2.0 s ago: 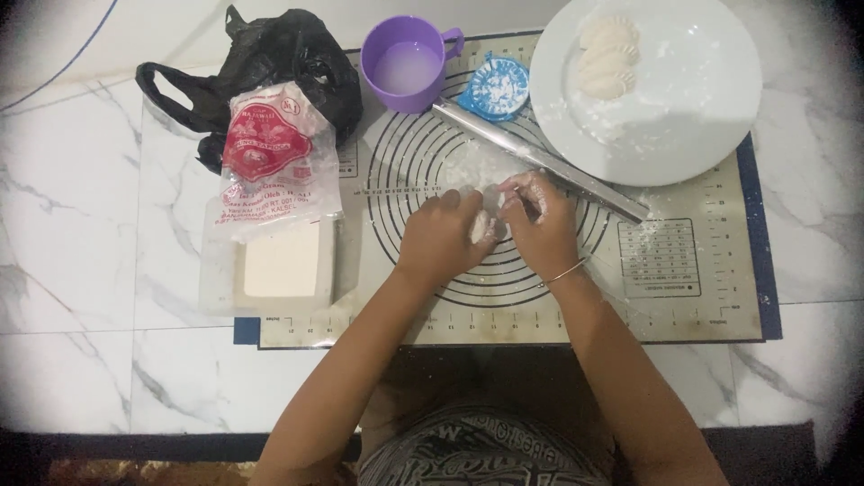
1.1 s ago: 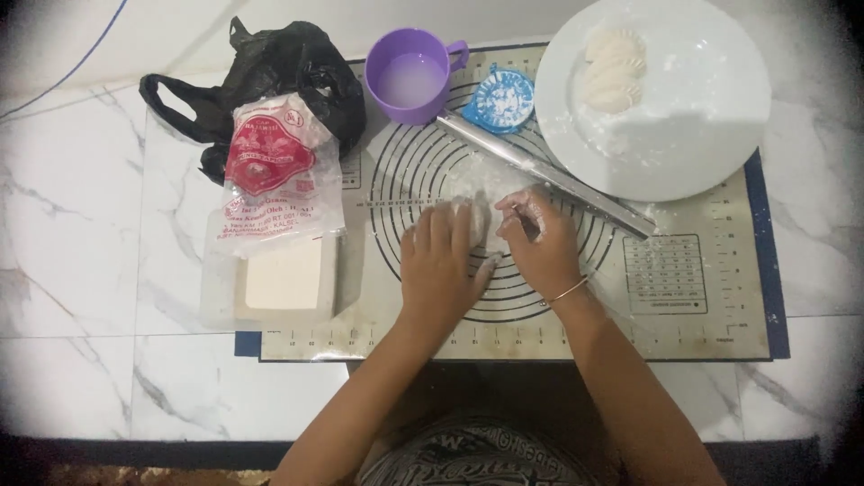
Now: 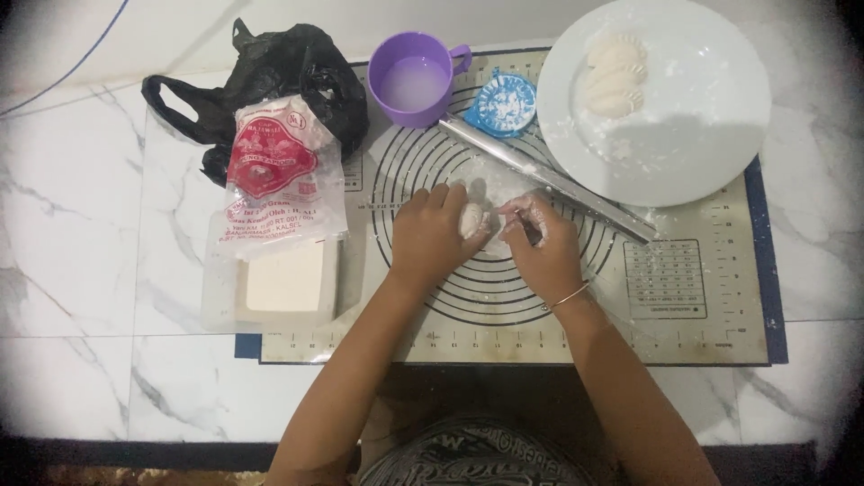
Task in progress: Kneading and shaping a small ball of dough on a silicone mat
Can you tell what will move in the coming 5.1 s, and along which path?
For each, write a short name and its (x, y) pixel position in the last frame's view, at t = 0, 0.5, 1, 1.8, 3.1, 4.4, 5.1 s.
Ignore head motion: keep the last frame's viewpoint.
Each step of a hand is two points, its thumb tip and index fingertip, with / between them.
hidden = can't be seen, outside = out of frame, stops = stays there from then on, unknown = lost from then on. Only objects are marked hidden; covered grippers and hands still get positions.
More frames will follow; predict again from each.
white dough ball: (468, 220) (432, 195) (438, 208) (452, 196) (470, 211) (466, 215) (461, 237)
left hand: (487, 225)/(461, 202) (418, 168)/(415, 167) (441, 183)/(446, 187) (444, 158)/(460, 190) (470, 229)/(459, 230) (470, 219)/(453, 220) (451, 185)/(453, 194)
right hand: (511, 220)/(499, 211) (514, 221)/(504, 211) (515, 220)/(504, 210) (515, 220)/(504, 211) (506, 219)/(498, 211) (499, 226)/(490, 218) (493, 230)/(496, 198)

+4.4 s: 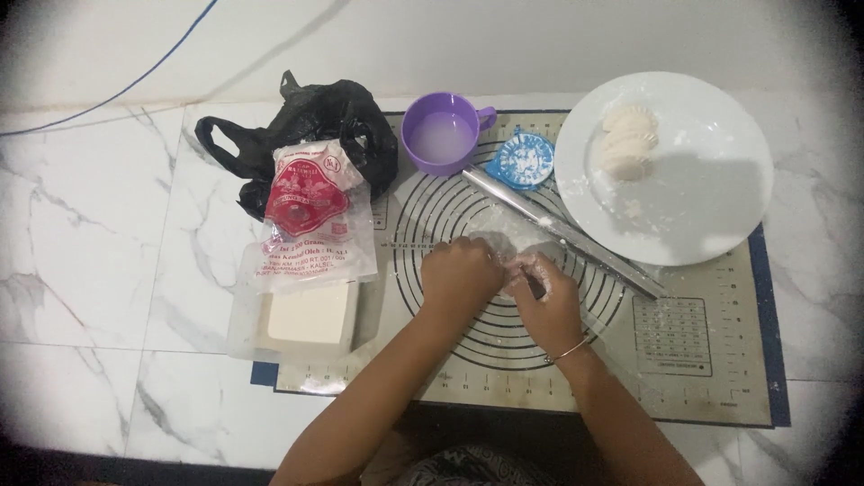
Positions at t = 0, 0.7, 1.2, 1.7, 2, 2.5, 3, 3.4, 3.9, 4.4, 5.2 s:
white dough ball: (483, 259) (479, 281) (509, 302) (493, 295) (480, 295) (476, 291) (460, 268) (447, 248) (488, 270) (487, 320) (484, 264)
left hand: (488, 263)/(471, 262) (474, 234)/(473, 239) (468, 251)/(500, 251) (385, 245)/(433, 227) (414, 240)/(452, 238) (403, 272)/(446, 273) (369, 305)/(418, 298) (361, 303)/(419, 302) (367, 294)/(421, 297) (395, 288)/(447, 293) (387, 284)/(436, 289)
right hand: (516, 273)/(507, 264) (513, 279)/(515, 248) (482, 290)/(489, 276) (456, 314)/(461, 277) (452, 305)/(464, 279) (451, 300)/(469, 282) (409, 272)/(417, 274) (417, 249)/(432, 256) (460, 233)/(472, 251) (454, 327)/(471, 309) (464, 266)/(478, 257)

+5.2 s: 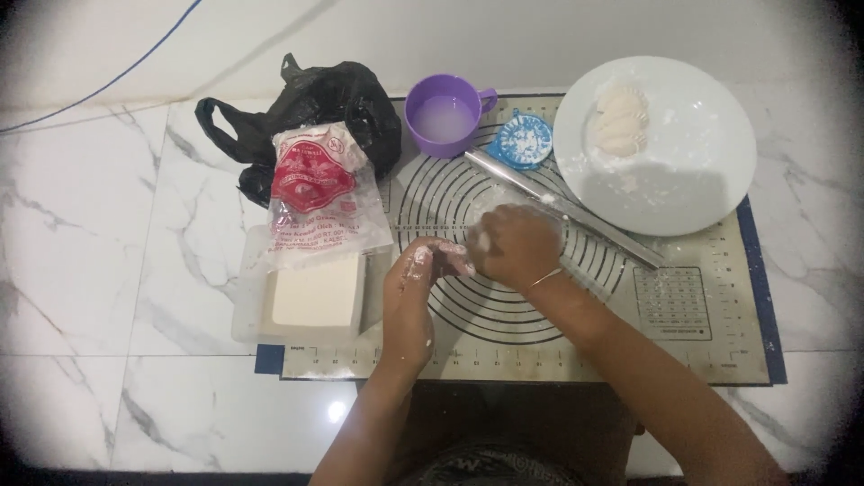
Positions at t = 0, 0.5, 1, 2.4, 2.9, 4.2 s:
left hand: (418, 245)/(464, 252) (405, 260)/(455, 267) (408, 267)/(457, 271) (421, 230)/(460, 238) (416, 238)/(454, 246) (459, 206)/(514, 199)
right hand: (476, 244)/(488, 235) (469, 241)/(488, 243) (465, 237)/(489, 233) (466, 241)/(479, 231) (463, 238)/(479, 234) (545, 266)/(535, 246)

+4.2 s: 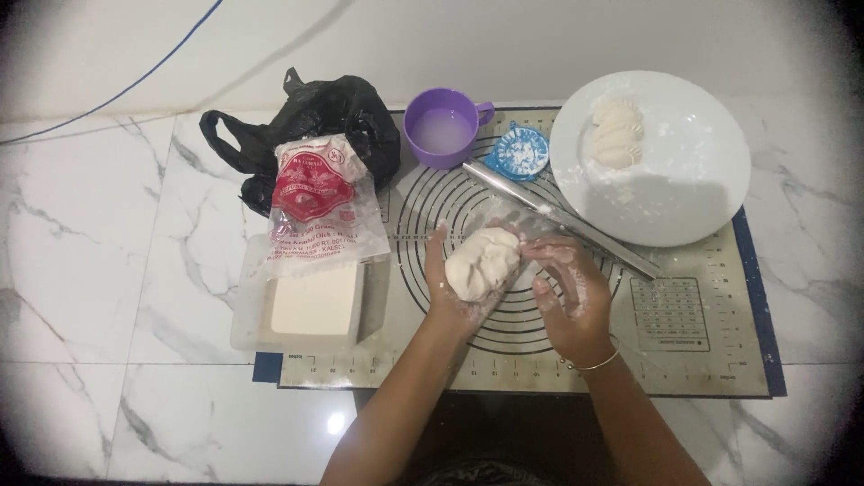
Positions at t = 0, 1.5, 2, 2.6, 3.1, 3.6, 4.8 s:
white dough ball: (482, 263) (478, 267) (465, 264) (449, 243) (451, 201) (461, 223) (457, 238)
left hand: (453, 216)/(507, 210) (455, 221)/(480, 233) (438, 218)/(455, 237) (411, 199)/(442, 219) (436, 183)/(457, 172) (414, 199)/(458, 196) (420, 197)/(469, 203)
right hand: (536, 276)/(528, 256) (538, 283)/(514, 261) (599, 273)/(555, 242) (504, 277)/(520, 237) (500, 287)/(504, 262) (501, 330)/(494, 312) (468, 276)/(457, 267)

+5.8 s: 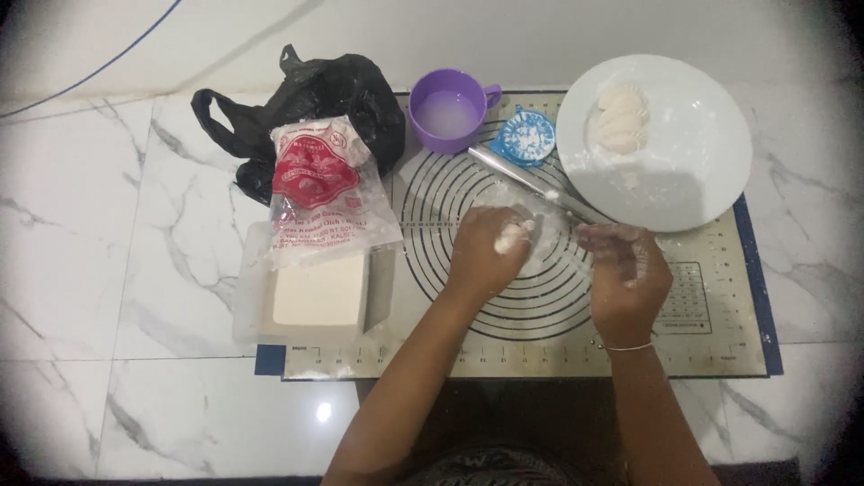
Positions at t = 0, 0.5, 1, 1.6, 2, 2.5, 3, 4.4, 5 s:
white dough ball: (505, 239) (505, 234) (478, 238) (504, 244) (532, 245) (511, 262) (516, 257) (516, 233) (516, 231)
left hand: (526, 232)/(523, 226) (527, 217)/(522, 205) (429, 195)/(482, 211) (464, 187)/(514, 223) (431, 192)/(482, 159) (406, 196)/(469, 165) (411, 199)/(451, 179) (423, 196)/(443, 187) (419, 198)/(436, 185)
right hand: (597, 236)/(595, 235) (649, 246)/(640, 244) (615, 290)/(622, 274) (480, 280)/(510, 222) (512, 240)/(531, 210) (490, 268)/(506, 247) (491, 250)/(505, 246) (495, 231)/(512, 236) (496, 233)/(513, 220)

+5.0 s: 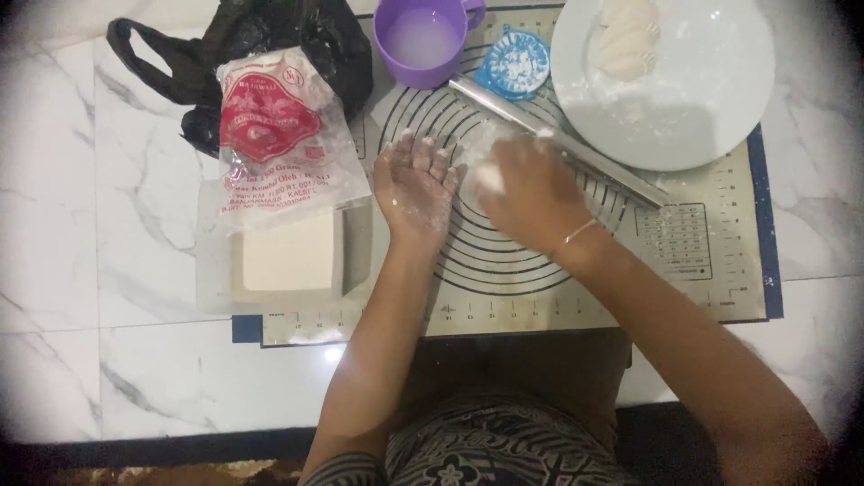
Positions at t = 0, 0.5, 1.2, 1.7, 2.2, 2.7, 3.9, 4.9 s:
white dough ball: (499, 180) (501, 240) (486, 226) (480, 212) (480, 206) (502, 174) (472, 220) (475, 201)
left hand: (389, 146)/(410, 129) (390, 147)/(407, 138) (391, 148)/(408, 143) (392, 149)/(409, 144) (393, 150)/(407, 145) (392, 144)/(405, 139) (389, 147)/(402, 145) (405, 132)/(428, 117)
right hand: (477, 182)/(496, 167) (475, 259)/(481, 203) (457, 224)/(470, 207) (461, 208)/(473, 203) (458, 200)/(477, 206) (493, 178)/(500, 165) (452, 230)/(456, 202) (451, 198)/(466, 184)

